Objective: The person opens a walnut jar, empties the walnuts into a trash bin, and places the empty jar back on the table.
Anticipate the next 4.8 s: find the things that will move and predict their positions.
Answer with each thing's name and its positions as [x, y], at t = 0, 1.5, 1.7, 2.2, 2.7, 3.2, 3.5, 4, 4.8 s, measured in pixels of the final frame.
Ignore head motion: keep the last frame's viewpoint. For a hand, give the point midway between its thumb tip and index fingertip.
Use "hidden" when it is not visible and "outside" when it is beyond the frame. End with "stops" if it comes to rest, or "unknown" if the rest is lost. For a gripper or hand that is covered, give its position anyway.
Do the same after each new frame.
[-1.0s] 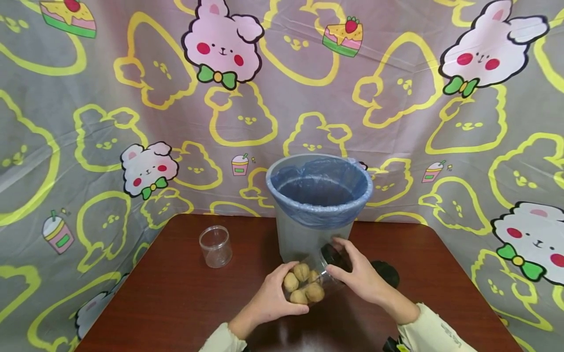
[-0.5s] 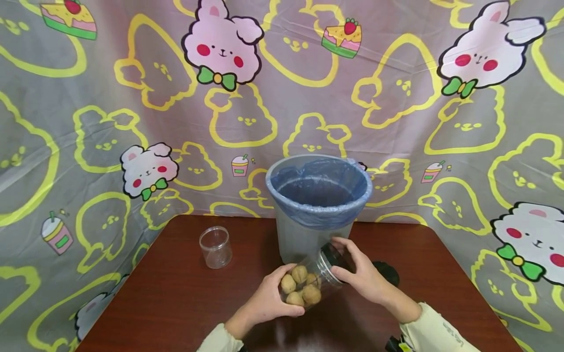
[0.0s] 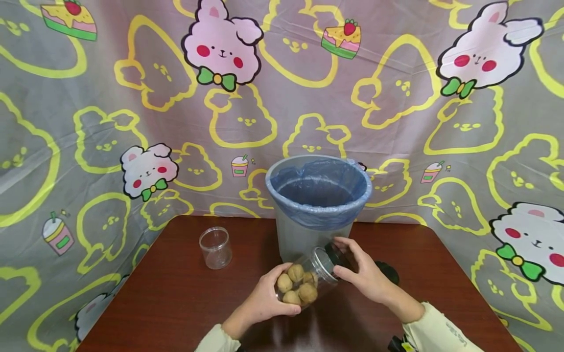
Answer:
tall clear plastic jar: [307, 279] [276, 267] [274, 264] [273, 261] [271, 257] [269, 253] [263, 240] [254, 215] [253, 191]
round black jar lid: [338, 258] [356, 289] [356, 293] [355, 297] stops
bunch of walnuts: [297, 286] [270, 275] [268, 272] [267, 270] [265, 266] [262, 262] [257, 247] [247, 225] [244, 197]
left hand: [297, 288] [268, 277] [266, 275] [265, 271] [263, 268] [261, 262] [254, 249] [244, 226] [244, 199]
right hand: [334, 253] [349, 288] [348, 293] [345, 299] [344, 300] [344, 285] [352, 256] [372, 209] [366, 179]

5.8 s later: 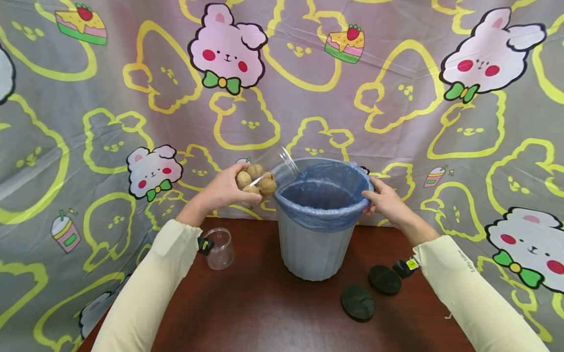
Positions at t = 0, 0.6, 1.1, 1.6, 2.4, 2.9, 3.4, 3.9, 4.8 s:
tall clear plastic jar: [268, 175] [273, 171] [275, 171] [273, 169] [274, 170] [277, 168] [280, 165] stops
bunch of walnuts: [256, 181] [261, 176] [265, 177] [268, 177] [273, 176] [277, 176] [277, 172] [280, 172] [283, 175]
left hand: [258, 183] [262, 179] [263, 176] [261, 174] [261, 174] [265, 173] stops

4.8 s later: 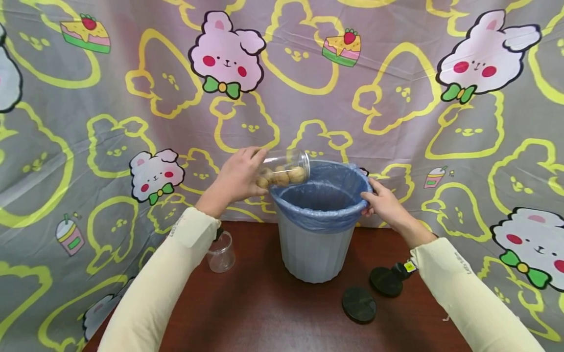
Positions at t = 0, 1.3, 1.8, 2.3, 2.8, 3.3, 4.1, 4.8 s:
left hand: [266, 172] [268, 172] [269, 167] [269, 171] [267, 168] [266, 169] [266, 169] [268, 156]

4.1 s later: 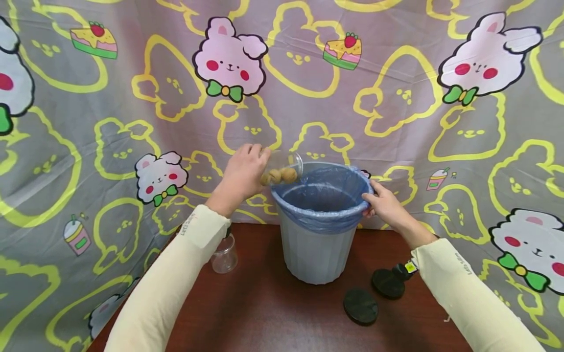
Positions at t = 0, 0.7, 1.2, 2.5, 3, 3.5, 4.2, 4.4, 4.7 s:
tall clear plastic jar: [279, 167] [280, 163] [282, 165] [285, 167] [286, 166] [287, 170] [286, 173] [287, 173] [291, 170]
bunch of walnuts: [279, 176] [280, 171] [284, 171] [287, 177] [286, 175] [292, 182] hidden hidden hidden
left hand: [268, 171] [270, 158] [270, 164] [274, 159] [277, 155] [278, 159] [277, 160] [277, 164] [278, 166]

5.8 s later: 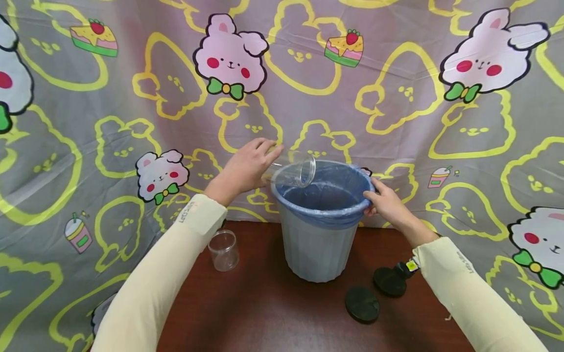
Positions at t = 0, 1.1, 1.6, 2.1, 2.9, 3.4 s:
tall clear plastic jar: [288, 170] [259, 177] [239, 199] [242, 231] [257, 262] [260, 268]
left hand: [276, 166] [248, 184] [233, 208] [236, 240] [257, 272] [258, 280]
right hand: [369, 184] [378, 186] [380, 208] [375, 230] [364, 267] [363, 288]

